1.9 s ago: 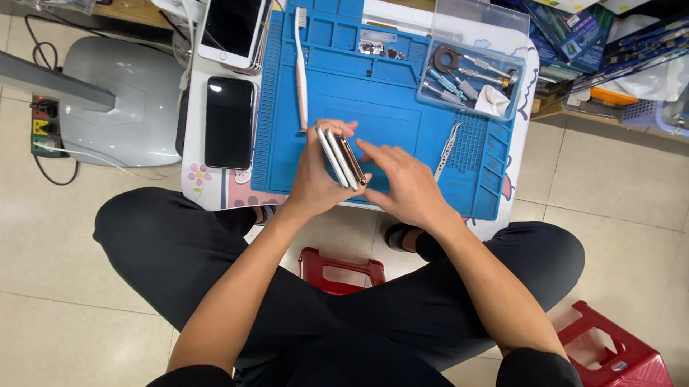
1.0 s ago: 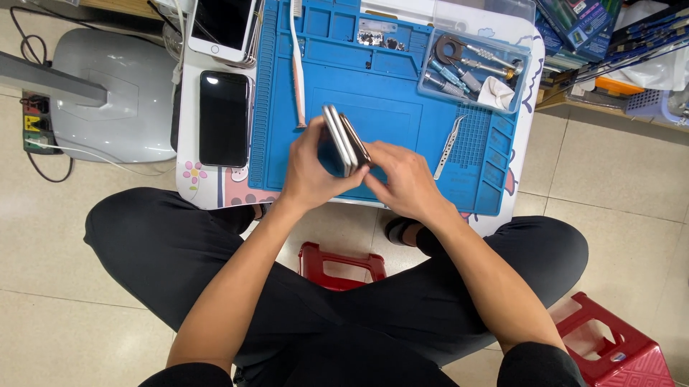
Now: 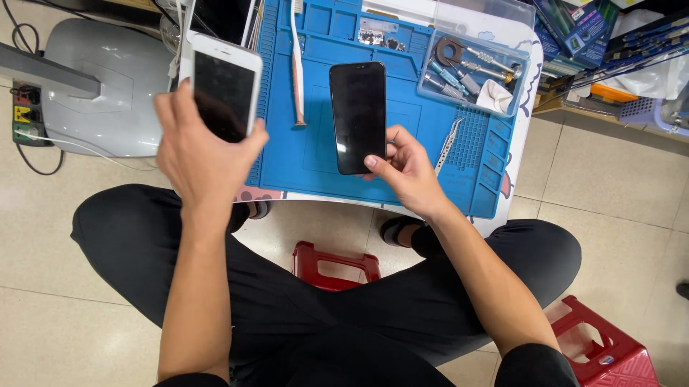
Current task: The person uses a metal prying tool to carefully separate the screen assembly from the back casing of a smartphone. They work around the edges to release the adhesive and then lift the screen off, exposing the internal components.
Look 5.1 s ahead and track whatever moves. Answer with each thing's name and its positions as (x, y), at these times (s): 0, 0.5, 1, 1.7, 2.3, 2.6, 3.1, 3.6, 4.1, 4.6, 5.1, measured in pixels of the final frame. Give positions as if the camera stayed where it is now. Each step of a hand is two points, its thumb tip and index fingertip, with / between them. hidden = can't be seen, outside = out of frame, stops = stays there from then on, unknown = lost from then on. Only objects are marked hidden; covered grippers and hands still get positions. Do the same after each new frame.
black smartphone: (358, 117) (365, 116) (382, 120) (391, 140) (374, 149) (379, 150) (392, 150) (371, 131) (379, 139) (380, 144) (384, 148)
stack of white smartphones: (224, 95) (216, 110) stops
curved metal tweezers: (447, 146) (447, 146) (447, 146) (447, 146) (441, 141) (440, 141) (427, 135) (433, 99) (419, 117) (421, 124) (424, 128)
left hand: (260, 128)/(194, 84) (250, 122)/(179, 95) (252, 130)/(186, 79) (407, 162)/(428, 117) (401, 168)/(376, 131) (405, 166)/(379, 138) (412, 172)/(392, 142) (393, 140)/(365, 132) (395, 138)/(376, 140) (401, 144)/(378, 144) (407, 155)/(384, 147)
right hand: (367, 159)/(367, 145) (378, 147)/(376, 139) (402, 138)/(406, 122) (403, 131)/(410, 130) (447, 133)/(453, 141) (443, 135)/(449, 136) (433, 137)/(429, 121) (428, 128)/(403, 134) (409, 154)/(383, 144) (410, 159)/(386, 149) (413, 164)/(390, 151)

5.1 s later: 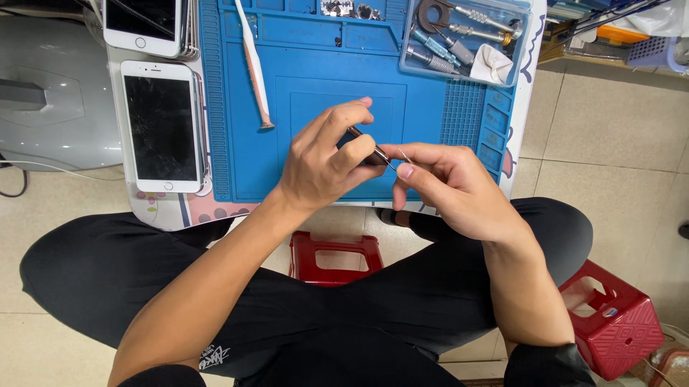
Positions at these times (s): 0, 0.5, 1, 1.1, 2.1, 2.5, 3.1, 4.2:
curved metal tweezers: (410, 164) (411, 172) (411, 172) (410, 171) (406, 187) (409, 188) (419, 146) (400, 175)
left hand: (395, 151)/(367, 149) (398, 159)/(369, 160) (399, 152)/(366, 153) (398, 148)/(364, 152) (393, 158)/(361, 156) (394, 160)/(361, 156) (391, 166)/(351, 117) (387, 166)/(360, 150)
right hand: (402, 171)/(374, 155) (401, 180)/(370, 163) (401, 180)/(373, 163) (399, 180)/(374, 159) (398, 180)/(384, 174) (404, 177)/(388, 168) (412, 143)/(400, 134) (394, 182)/(395, 172)

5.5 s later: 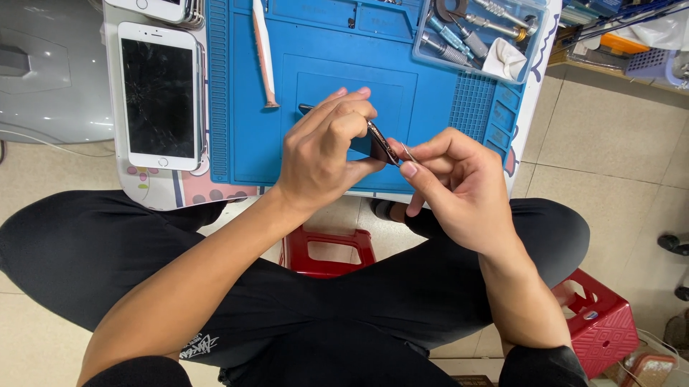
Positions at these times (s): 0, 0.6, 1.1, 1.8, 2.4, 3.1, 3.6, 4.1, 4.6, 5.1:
black smartphone: (370, 140) (361, 136) (358, 136) (360, 130) (364, 130) (357, 130) (357, 127) (359, 125) (375, 117) (379, 114)
curved metal tweezers: (415, 162) (414, 166) (411, 164) (409, 169) (419, 171) (411, 171) (407, 171) (431, 149) (427, 128) (429, 129)
left hand: (395, 140)/(365, 134) (400, 149)/(378, 150) (399, 144)/(371, 147) (406, 147)/(382, 139) (404, 139)/(387, 135) (399, 146)/(371, 134) (398, 138)/(378, 135) (397, 137)/(360, 118) (412, 130)/(378, 107) (404, 119)/(387, 106)
right hand: (403, 168)/(406, 160) (405, 170)/(403, 158) (401, 168)/(400, 156) (395, 170)/(402, 165) (406, 159)/(417, 158) (401, 161)/(405, 158) (400, 157)/(404, 154) (428, 125)/(421, 133) (434, 122)/(413, 120) (433, 129)/(409, 117)

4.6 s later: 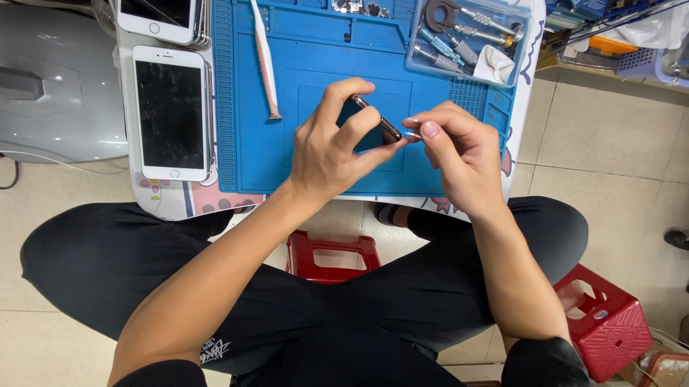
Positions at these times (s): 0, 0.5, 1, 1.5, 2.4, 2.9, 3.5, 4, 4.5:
black smartphone: (371, 124) (375, 121) (338, 135) (337, 130) (336, 129) (356, 119) (358, 130) stops
curved metal tweezers: (420, 132) (422, 132) (402, 117) (397, 124) (400, 119) (415, 115) (422, 154) stops
left hand: (407, 134)/(373, 114) (399, 125)/(382, 113) (361, 141)/(363, 117) (365, 140)/(353, 105) (350, 153)/(351, 107) (375, 133)/(372, 105) (384, 144)/(381, 135) (383, 143)/(375, 136) (385, 143)/(382, 132)
right hand: (426, 126)/(407, 125) (425, 132)/(402, 122) (406, 114)/(393, 112) (389, 123)/(383, 113) (397, 119)/(393, 115) (420, 118)/(407, 108) (407, 148)/(395, 141) (410, 148)/(398, 144) (416, 149)/(406, 145)

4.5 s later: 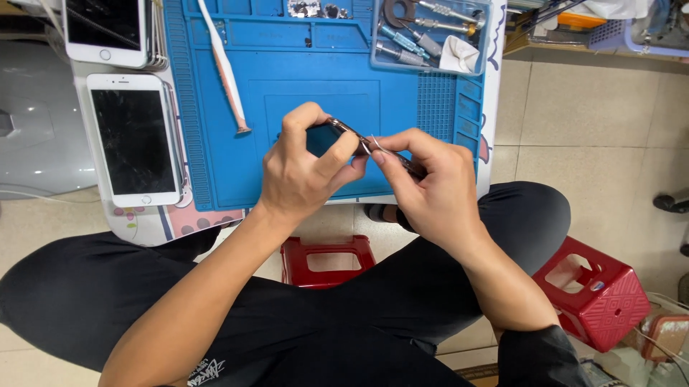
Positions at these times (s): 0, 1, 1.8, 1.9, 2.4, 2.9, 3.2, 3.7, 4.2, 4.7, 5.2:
black smartphone: (332, 139) (333, 135) (337, 146) (335, 150) (341, 155) (343, 156) (337, 153) (336, 157) (334, 162) (341, 159) (335, 158)
curved metal tweezers: (393, 157) (382, 136) (385, 163) (379, 165) (383, 174) (386, 163) (387, 158) (384, 163) (375, 161) (374, 155) (369, 155)
left hand: (357, 148)/(350, 139) (359, 149)/(347, 136) (363, 141)/(336, 142) (363, 142)/(333, 147) (365, 147)/(338, 152) (360, 149)/(342, 150) (356, 148)/(345, 161) (374, 160)/(364, 167) (368, 164)/(351, 171) (361, 154)/(344, 159) (357, 150)/(339, 159)
right hand: (384, 153)/(374, 150) (374, 142)/(364, 120) (385, 163)/(367, 152) (380, 166)/(365, 155) (372, 168)/(362, 163) (378, 170)/(369, 156) (374, 167)/(366, 151) (372, 173)/(364, 155) (370, 172)/(365, 160) (368, 165)/(366, 157) (363, 163)/(364, 162)

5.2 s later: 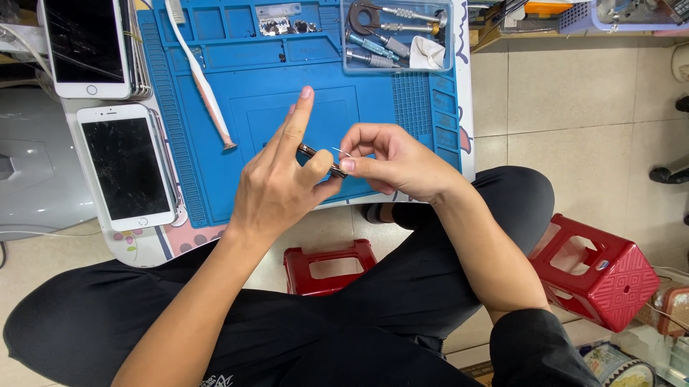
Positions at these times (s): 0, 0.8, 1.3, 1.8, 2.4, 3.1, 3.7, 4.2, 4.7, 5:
black smartphone: (315, 161) (299, 145) (302, 144) (302, 143) (304, 144) (304, 148) (532, 267) (553, 280) (452, 212) (357, 159)
curved metal tweezers: (348, 156) (391, 121) (396, 113) stops
thin dark metal prying blade: hidden hidden hidden hidden hidden outside (635, 264) (619, 320) (531, 226) (416, 145)
left hand: (337, 152)/(317, 162) (321, 146)/(288, 132) (321, 145)/(289, 133) (322, 145)/(291, 133) (323, 144)/(294, 131) (326, 147)/(292, 135) (552, 276)/(537, 259) (561, 288)/(560, 272) (473, 209)/(466, 202) (383, 156)/(355, 147)
right hand: (342, 163)/(343, 162) (370, 128)/(381, 104) (452, 44)/(444, 41) (440, 48)/(445, 37) (434, 44)/(440, 44) (484, 17)/(484, 21) (612, 291)/(603, 282) (615, 314)/(620, 314) (523, 231)/(527, 235) (414, 151)/(416, 159)

